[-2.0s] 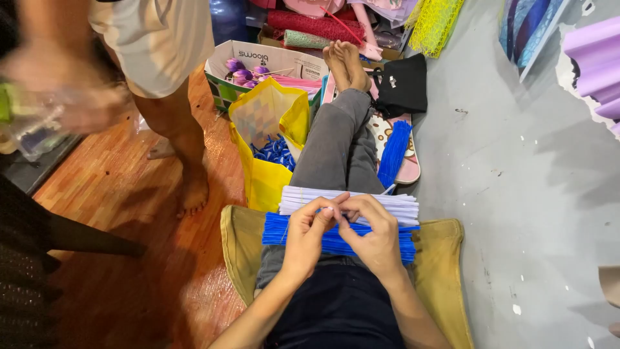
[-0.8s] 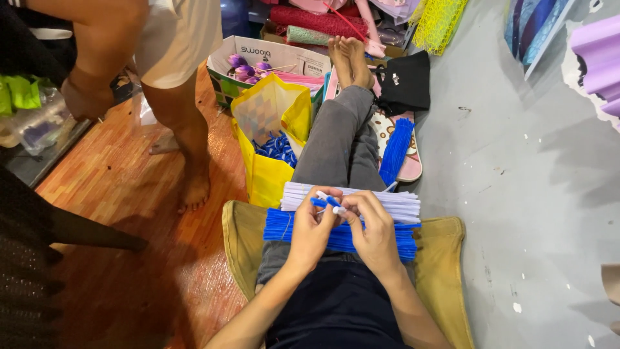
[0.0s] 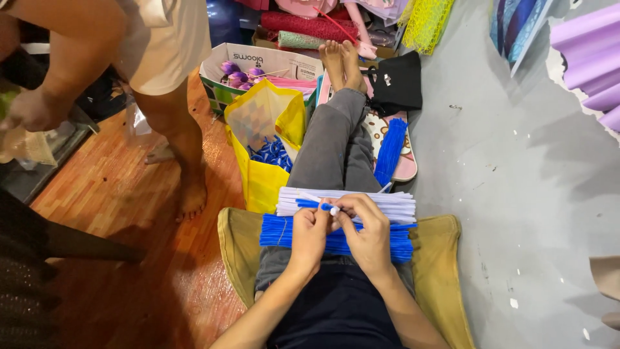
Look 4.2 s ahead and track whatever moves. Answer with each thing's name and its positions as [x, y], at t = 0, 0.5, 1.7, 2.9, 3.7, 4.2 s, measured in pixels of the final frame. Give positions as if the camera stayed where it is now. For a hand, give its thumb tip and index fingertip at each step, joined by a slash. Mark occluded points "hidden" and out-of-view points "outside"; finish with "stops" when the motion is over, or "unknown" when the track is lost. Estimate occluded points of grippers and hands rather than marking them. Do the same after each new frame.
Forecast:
blue and white pipe cleaner bunch: [322, 206] [322, 205] [323, 204] [303, 195] [337, 229] [335, 223]
left hand: [326, 204]/[332, 221] [325, 201]/[330, 216] [326, 205]/[328, 214] [309, 194]/[308, 205] [337, 234]/[328, 242] [336, 221]/[335, 228]
right hand: [335, 207]/[333, 206] [333, 207]/[333, 207] [335, 208]/[334, 206] [344, 223]/[346, 219] [353, 240]/[342, 243] [346, 229]/[344, 230]

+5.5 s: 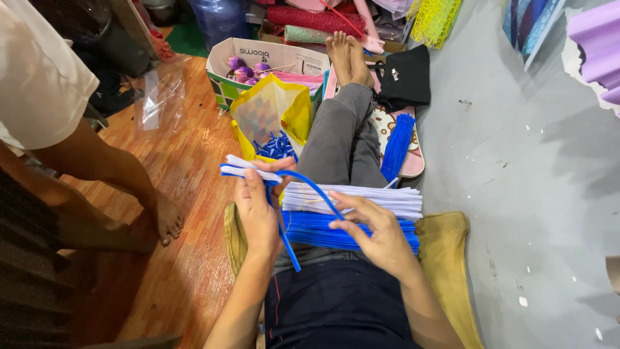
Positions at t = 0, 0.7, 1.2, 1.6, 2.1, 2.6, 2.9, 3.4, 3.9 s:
blue and white pipe cleaner bunch: [266, 176] [248, 187] [246, 186] [246, 182] [250, 186] [253, 182] [247, 185] [265, 190] [277, 204]
left hand: [247, 172]/[269, 171] [237, 195]/[249, 184] [233, 196]/[246, 184] [218, 176]/[241, 173] [233, 160]/[247, 163] [249, 164]/[257, 166] [233, 161]/[247, 169] [262, 169]/[252, 162] [261, 165]/[253, 169]
right hand: [341, 220]/[331, 193] [301, 233]/[300, 232] [300, 231]/[300, 231] [303, 230]/[302, 228] [316, 226]/[315, 237] [313, 234]/[326, 246] [309, 241]/[317, 255] [320, 252]/[331, 269] [327, 249]/[334, 269]

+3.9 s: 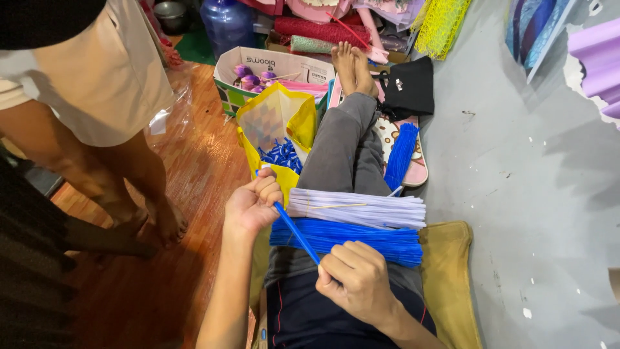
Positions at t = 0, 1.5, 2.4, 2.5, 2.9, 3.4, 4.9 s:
blue and white pipe cleaner bunch: [283, 212] [337, 216] [341, 215] [341, 215] [343, 217] [320, 252] [339, 206]
left hand: [268, 173]/[259, 178] [332, 195]/[357, 190] [339, 199]/[341, 198] [339, 196]/[340, 199] [349, 210]/[347, 216] [331, 257]/[338, 265] [347, 199]/[342, 194]
right hand: [331, 258]/[338, 278] [333, 226]/[334, 213] [339, 217]/[341, 223] [340, 214]/[344, 218] [348, 218]/[359, 219] [338, 245]/[330, 243] [347, 207]/[350, 207]

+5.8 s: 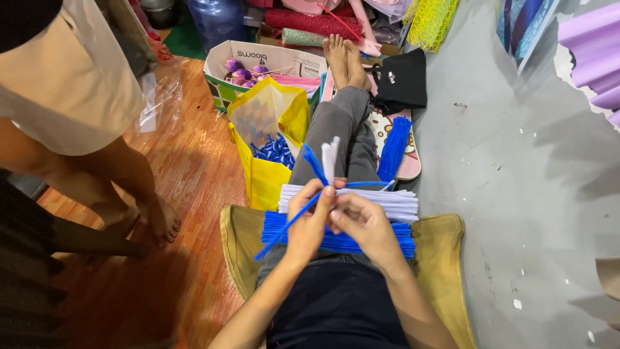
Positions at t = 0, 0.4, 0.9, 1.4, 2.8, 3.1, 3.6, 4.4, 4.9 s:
blue and white pipe cleaner bunch: [327, 185] [345, 188] [328, 188] [333, 194] [340, 195] [330, 195] [322, 187] [334, 199] [348, 214]
left hand: [331, 186]/[343, 184] [347, 202]/[350, 199] [328, 185]/[334, 184] [338, 188]/[346, 189] [348, 200]/[347, 195] [332, 192]/[332, 189] [319, 186]/[319, 186] [340, 197]/[335, 201] [359, 215]/[351, 217]
right hand: [330, 213]/[328, 204] [347, 183]/[355, 182] [347, 204]/[355, 200] [363, 194]/[367, 190] [376, 183]/[383, 177] [374, 180]/[390, 178] [348, 201]/[364, 160] [392, 193]/[356, 159] [352, 200]/[314, 180]

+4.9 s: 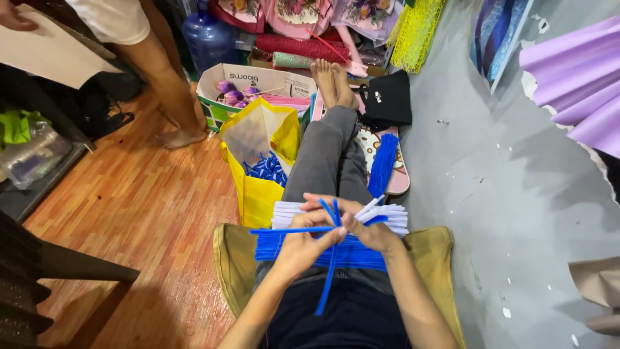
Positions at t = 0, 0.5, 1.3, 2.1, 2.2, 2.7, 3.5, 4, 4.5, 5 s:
blue and white pipe cleaner bunch: [339, 227] [335, 212] [304, 201] [310, 214] [312, 214] [319, 214] [316, 214] [316, 225] [322, 231] [279, 204]
thin wooden stick: hidden hidden hidden [310, 219] [313, 205] [387, 171] [386, 166] [381, 169] [381, 171] [302, 256]
left hand: [349, 227]/[342, 230] [336, 212]/[337, 213] [303, 203]/[305, 200] [312, 213]/[317, 210] [315, 215]/[318, 210] [313, 211]/[317, 215] [309, 214]/[314, 213] [311, 222]/[314, 227] [306, 229]/[320, 234] [273, 201]/[276, 204]
right hand: [341, 213]/[305, 195] [359, 191]/[310, 194] [328, 216]/[326, 207] [327, 222]/[324, 201] [330, 212]/[327, 198] [389, 184]/[389, 181] [385, 182]/[385, 175] [383, 181]/[385, 179] [385, 181]/[386, 183] [319, 257]/[324, 261]

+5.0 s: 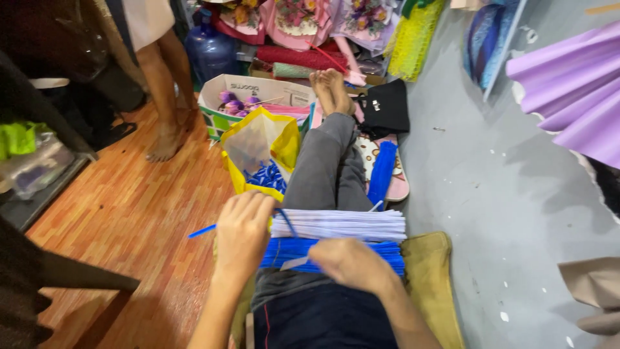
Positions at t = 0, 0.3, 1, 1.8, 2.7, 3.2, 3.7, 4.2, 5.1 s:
blue and white pipe cleaner bunch: [276, 210] [294, 225] [309, 209] [311, 222] [320, 223] [323, 224] [322, 226] [326, 209] [330, 223]
thin wooden stick: [300, 262] [309, 284] [305, 286] [314, 256] [318, 259] [334, 217] [322, 220] [319, 217] [314, 213]
left hand: [270, 208]/[273, 210] [284, 223]/[293, 223] [303, 198]/[306, 204] [303, 213]/[307, 224] [322, 216]/[320, 218] [326, 222]/[323, 224] [326, 224]/[324, 222] [317, 205]/[320, 206] [322, 218]/[322, 216]
right hand: [317, 262]/[322, 266] [325, 287]/[328, 275] [320, 276]/[314, 281] [334, 251]/[328, 253] [334, 250]/[337, 256] [343, 218]/[342, 219] [348, 222]/[346, 224] [344, 213]/[332, 214] [336, 203]/[336, 215]

